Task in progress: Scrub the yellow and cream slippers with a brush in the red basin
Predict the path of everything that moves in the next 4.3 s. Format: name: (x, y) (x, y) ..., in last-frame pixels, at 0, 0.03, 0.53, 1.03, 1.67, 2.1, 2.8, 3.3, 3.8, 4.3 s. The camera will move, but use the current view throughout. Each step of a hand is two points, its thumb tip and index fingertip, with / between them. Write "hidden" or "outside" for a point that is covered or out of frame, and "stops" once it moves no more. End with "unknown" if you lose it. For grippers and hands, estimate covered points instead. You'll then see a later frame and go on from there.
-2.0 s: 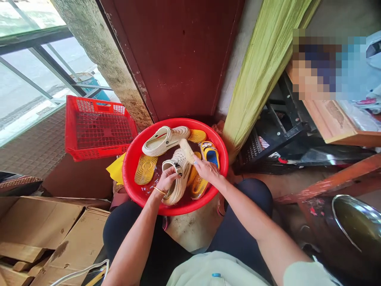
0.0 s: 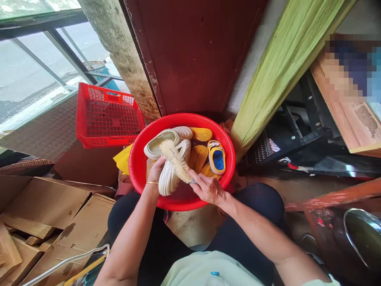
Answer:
cream scrubbing brush: (177, 161) (177, 161) (183, 155) (183, 155) (199, 144) (195, 149) (205, 151) (206, 147) (206, 138) (209, 137)
cream clog slipper: (173, 169) (173, 170) (182, 166) (184, 165) (186, 163) (186, 168) (187, 161) (186, 157) (182, 148) (187, 152)
left hand: (168, 156)/(173, 152) (167, 156)/(173, 152) (173, 158)/(180, 156) unknown
right hand: (192, 185)/(188, 170) (192, 183)/(189, 168) (194, 177)/(192, 163) (193, 174)/(191, 160) (204, 161)/(204, 150) (201, 169)/(201, 155) (207, 167)/(208, 154) (208, 162)/(209, 150) (208, 162)/(209, 148) (212, 155)/(215, 142)

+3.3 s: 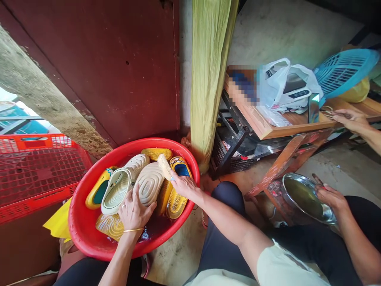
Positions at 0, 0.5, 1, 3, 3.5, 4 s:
cream scrubbing brush: (166, 168) (162, 159) (165, 157) (164, 167) (153, 181) (156, 178)
cream clog slipper: (149, 185) (140, 177) (147, 180) hidden (154, 190) (149, 190)
left hand: (153, 199)/(137, 185) (148, 196)/(126, 185) (153, 198)/(135, 184) unknown
right hand: (172, 181)/(171, 169) (170, 182)/(168, 168) (173, 173)/(173, 160) (173, 182)/(171, 170) (165, 199)/(161, 184) (170, 192)/(166, 178)

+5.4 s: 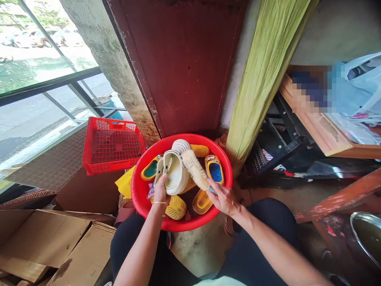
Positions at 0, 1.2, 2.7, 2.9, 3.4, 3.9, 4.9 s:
cream scrubbing brush: (196, 170) (178, 175) (187, 171) (202, 164) (207, 164) (204, 165) (205, 160)
cream clog slipper: (172, 172) (179, 173) (184, 180) (185, 180) (187, 180) (189, 179) (187, 177)
left hand: (168, 175)/(171, 172) (181, 187)/(179, 191) (171, 180)/(172, 176) (178, 186)/(177, 180) (180, 197)/(179, 187) (183, 202)/(190, 193) (189, 190)/(190, 186)
right hand: (208, 195)/(205, 179) (191, 194)/(188, 181) (197, 191)/(194, 177) (207, 179)/(207, 167) (211, 179)/(211, 168) (211, 180)/(209, 169) (210, 175)/(210, 163)

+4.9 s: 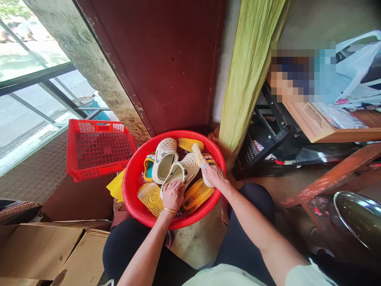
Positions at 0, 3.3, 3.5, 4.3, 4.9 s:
cream scrubbing brush: (198, 156) (186, 158) (178, 166) (188, 162) (195, 163)
cream clog slipper: (181, 174) hidden (166, 168) (168, 174) (166, 174)
right hand: (203, 170)/(204, 158) (192, 177)/(195, 174) (186, 185)/(191, 181) (194, 178)/(197, 176) (203, 177)/(203, 171)

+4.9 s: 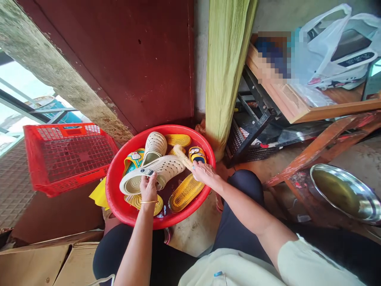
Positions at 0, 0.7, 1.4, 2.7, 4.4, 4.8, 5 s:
cream scrubbing brush: (183, 157) (167, 174) (166, 165) (162, 154) (168, 165) (184, 165) (182, 159)
cream clog slipper: (152, 173) (152, 176) (150, 176) (162, 169) hidden (171, 175) (171, 176)
left hand: (157, 172)/(154, 170) (159, 172)/(160, 175) (158, 176)/(155, 173) (156, 172)/(151, 176) unknown
right hand: (192, 170)/(192, 164) (187, 194)/(173, 183) (186, 185)/(173, 175) (183, 175)/(171, 167) (186, 185)/(174, 174) (190, 179)/(185, 171) (186, 175)/(182, 163)

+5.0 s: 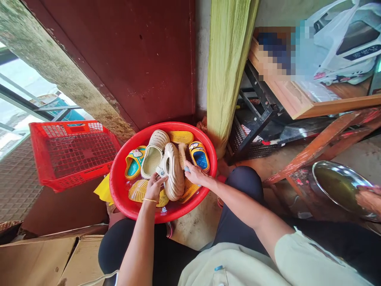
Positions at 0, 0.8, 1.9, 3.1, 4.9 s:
cream scrubbing brush: (183, 156) (166, 167) (185, 161) (167, 155) (163, 163)
yellow slipper with ridged sole: (145, 192) (145, 192) (155, 183) (161, 173) (160, 177)
left hand: (169, 177)/(164, 171) (171, 177)/(168, 172) (145, 179)/(140, 182) (166, 172)/(157, 160) (149, 167)/(155, 165)
right hand: (187, 172)/(183, 160) (186, 182)/(174, 171) (204, 172)/(194, 163) (185, 171)/(176, 160) (182, 180)/(172, 170)

